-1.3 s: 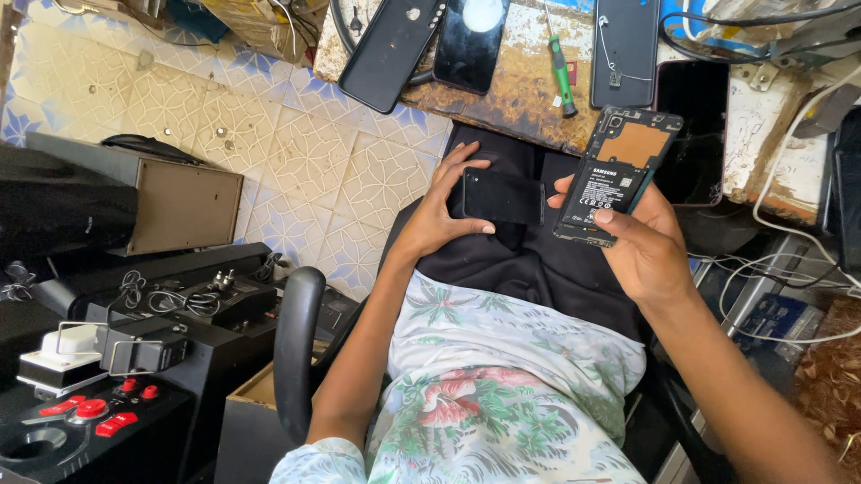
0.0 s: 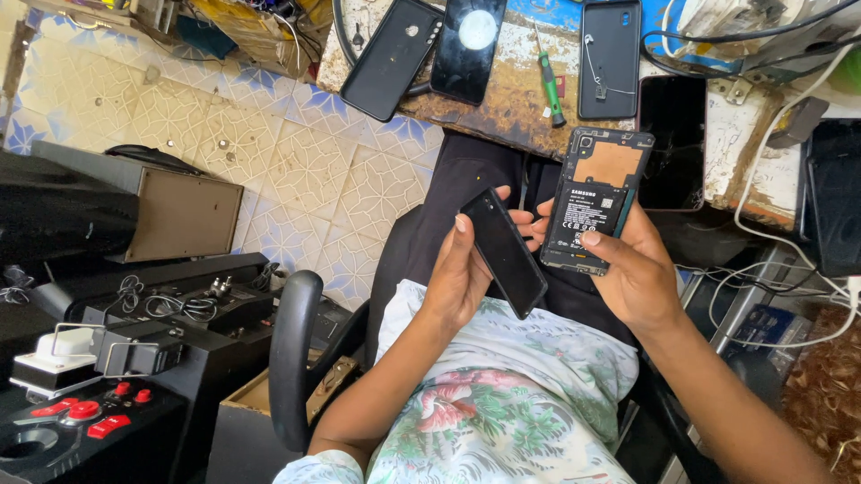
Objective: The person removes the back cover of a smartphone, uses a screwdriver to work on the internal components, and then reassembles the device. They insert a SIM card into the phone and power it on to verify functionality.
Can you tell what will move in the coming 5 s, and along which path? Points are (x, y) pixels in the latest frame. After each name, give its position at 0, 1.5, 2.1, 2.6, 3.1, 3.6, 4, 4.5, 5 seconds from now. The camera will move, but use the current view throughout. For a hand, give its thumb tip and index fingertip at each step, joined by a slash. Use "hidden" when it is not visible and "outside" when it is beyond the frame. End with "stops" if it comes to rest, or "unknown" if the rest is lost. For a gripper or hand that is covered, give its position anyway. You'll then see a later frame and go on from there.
black Samsung smartphone: (597, 199) (594, 208) (595, 209) (599, 207) (554, 232) (525, 245) (515, 243) (506, 248) (506, 250)
black phone back cover: (503, 251) (530, 272) (533, 274) (531, 273) (509, 256) (513, 266) (503, 249) stops
left hand: (462, 213)/(505, 189) (510, 240)/(530, 207) (520, 250)/(531, 209) (521, 252)/(523, 210) (496, 229)/(495, 193) (504, 235)/(496, 202) (506, 236)/(497, 204) (509, 237)/(497, 211) (500, 232)/(497, 212)
right hand: (582, 238)/(572, 196) (573, 242)/(572, 200) (572, 242)/(575, 199) (578, 239)/(581, 197) (550, 245)/(540, 223) (530, 260)/(520, 224) (521, 266)/(519, 221) (506, 275)/(510, 226) (500, 276)/(512, 223)

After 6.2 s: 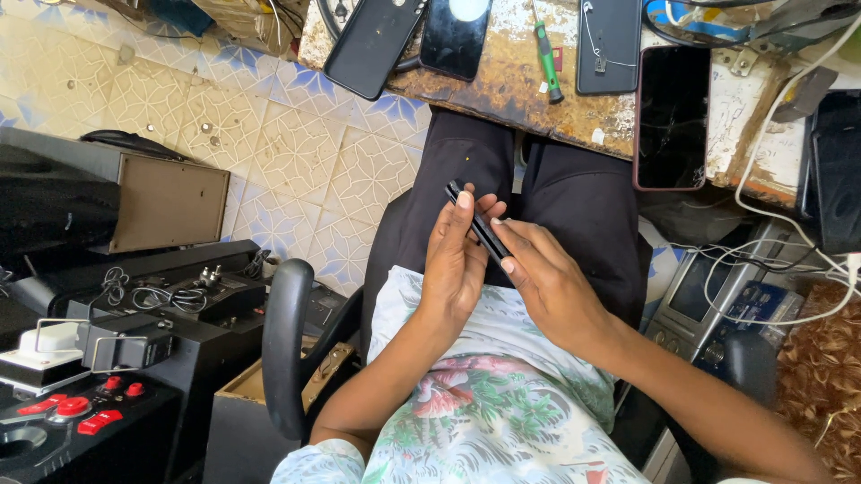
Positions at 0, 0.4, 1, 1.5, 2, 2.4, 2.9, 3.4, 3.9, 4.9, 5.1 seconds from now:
black Samsung smartphone: (480, 225) (480, 234) (499, 217) (517, 221) (530, 228) (533, 218) (512, 209) (518, 211) (529, 212) (533, 216) (537, 225)
black phone back cover: (476, 227) (476, 237) (496, 220) (515, 226) (529, 232) (531, 222) (510, 214) (514, 214) (525, 216) (532, 220) (536, 228)
left hand: (465, 198)/(473, 188) (460, 198)/(473, 189) (465, 192)/(466, 164) (468, 201)/(471, 196) (485, 202)/(484, 199) (466, 187)/(469, 190) (448, 182)/(457, 184) (454, 183)/(470, 182) (464, 188)/(476, 188) (448, 182)/(497, 191) (496, 243)/(510, 210)
right hand: (506, 261)/(493, 222) (484, 272)/(490, 226) (528, 244)/(516, 209) (548, 238)/(524, 215) (553, 229)/(542, 220) (576, 218)/(563, 207) (562, 222)/(559, 229) (554, 239)/(561, 234) (573, 234)/(572, 243) (581, 221)/(574, 210) (577, 228)/(566, 218)

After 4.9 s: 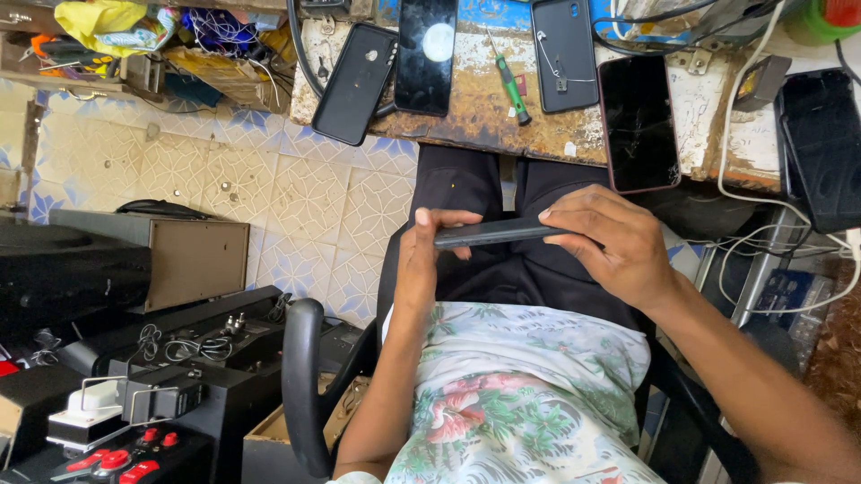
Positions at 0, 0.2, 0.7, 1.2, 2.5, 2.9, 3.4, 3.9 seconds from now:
black Samsung smartphone: (504, 233) (507, 241) (508, 268) (507, 264) (529, 253) (536, 236) (539, 232) (530, 226)
black phone back cover: (504, 237) (507, 244) (508, 270) (507, 266) hidden hidden hidden hidden
left hand: (422, 212)/(473, 214) (469, 262)/(483, 231) (504, 277)/(500, 260) (503, 273)/(496, 256) (463, 238)/(464, 219) (470, 232)/(476, 211) (525, 256)/(527, 240) (517, 250)/(519, 235)
right hand: (546, 233)/(539, 222) (543, 239)/(533, 231) (522, 269)/(513, 260) (523, 267)/(517, 259) (553, 251)/(545, 240) (576, 232)/(561, 222) (589, 228)/(575, 221) (577, 234)/(568, 224)

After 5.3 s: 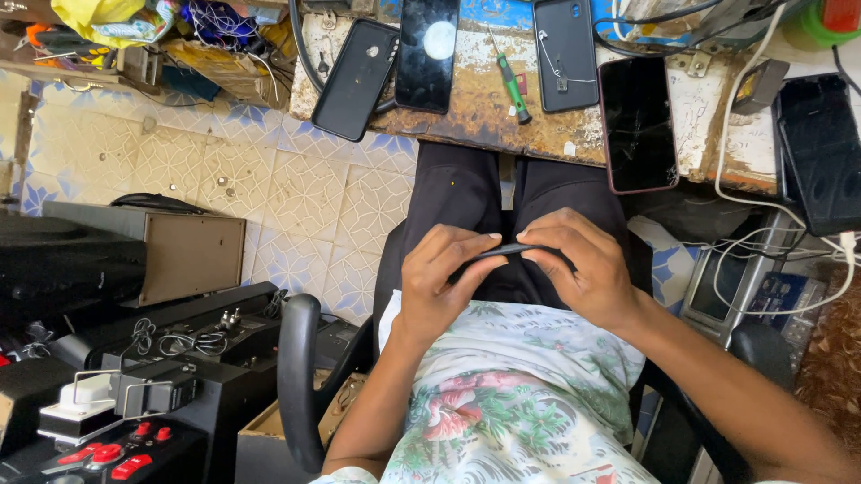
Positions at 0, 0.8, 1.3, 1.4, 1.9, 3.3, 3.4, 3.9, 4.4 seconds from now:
black Samsung smartphone: (511, 250) (502, 257) (498, 259) (499, 262) (505, 257) (526, 265) (526, 265) (526, 252) (529, 237)
left hand: (502, 258)/(500, 239) (496, 262)/(487, 247) (507, 264)/(497, 250) (508, 265)/(499, 252) (515, 260)/(505, 247) (527, 271)/(524, 253) (526, 269)/(525, 254) (516, 261)/(514, 241) (516, 252)/(512, 227)
right hand: (525, 248)/(520, 237) (521, 255)/(511, 246) (516, 262)/(510, 254) (517, 264)/(509, 259) (523, 262)/(514, 253) (532, 264)/(531, 252) (532, 263)/(530, 255) (548, 250)/(544, 240) (577, 233)/(574, 223)

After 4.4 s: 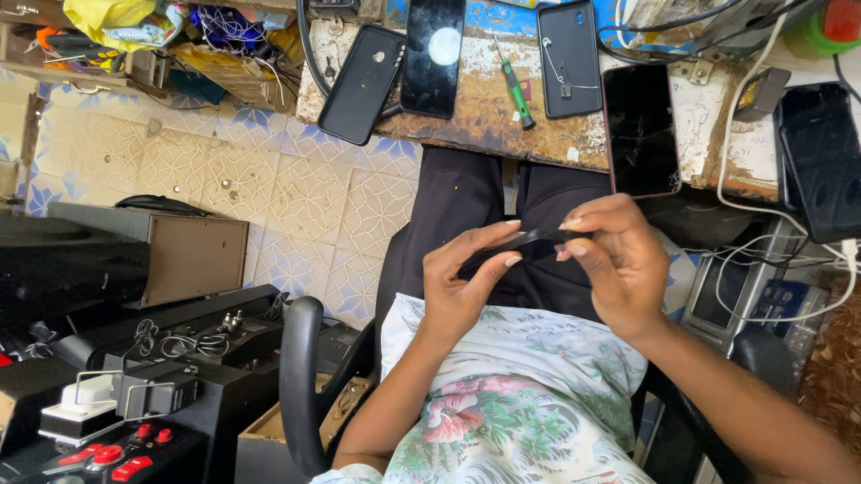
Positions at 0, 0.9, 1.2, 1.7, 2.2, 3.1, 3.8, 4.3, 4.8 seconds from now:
black Samsung smartphone: (533, 239) (497, 256) (497, 263) (490, 285) stops
left hand: (520, 254)/(515, 229) (448, 233)/(460, 217) (463, 233)/(474, 208) (381, 236)/(473, 227) (376, 236)/(455, 216) (375, 234)/(469, 216) (374, 237)/(468, 201) stops
right hand: (580, 235)/(577, 226) (523, 279)/(508, 249) (529, 262)/(491, 268) (524, 277)/(487, 291) (518, 280)/(489, 296) (521, 275)/(490, 294) (518, 275)/(490, 297) (518, 270)/(485, 293) (518, 270)/(486, 288)

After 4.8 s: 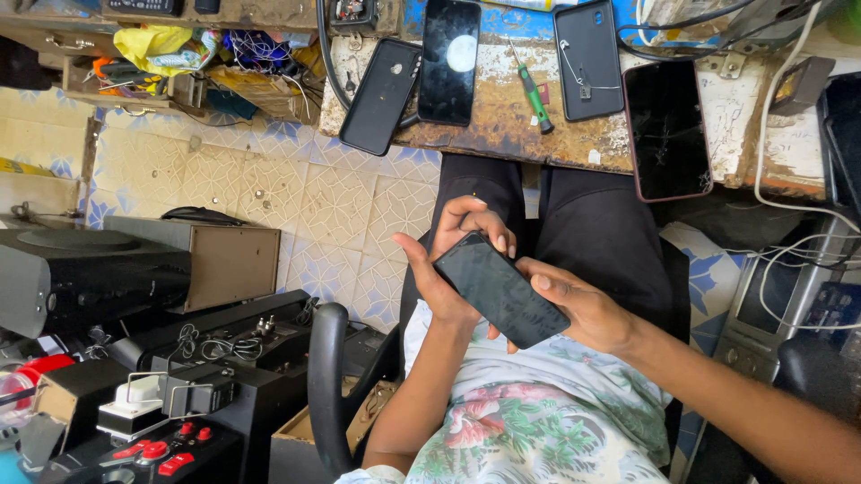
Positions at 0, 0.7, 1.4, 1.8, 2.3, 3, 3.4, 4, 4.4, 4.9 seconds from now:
black Samsung smartphone: (502, 290) (499, 291) (499, 291) (498, 291) (516, 270) (524, 318) (524, 323) (519, 318) (520, 310) (520, 310)
left hand: (391, 241)/(479, 206) (390, 238)/(467, 210) (392, 237)/(485, 216) (390, 239)/(482, 216) (411, 221)/(457, 251) (549, 281)/(545, 268) (554, 278)/(541, 265) (545, 267)/(538, 252) (493, 164)/(503, 148) (525, 95)/(535, 79)
right hand: (532, 278)/(499, 296) (532, 280)/(499, 301) (528, 281)/(499, 302) (530, 279)/(496, 298) (566, 232)/(526, 270) (544, 225)/(544, 219) (553, 144)/(550, 130) (532, 128)/(531, 118) (536, 127)/(546, 121) (532, 131)/(542, 128)

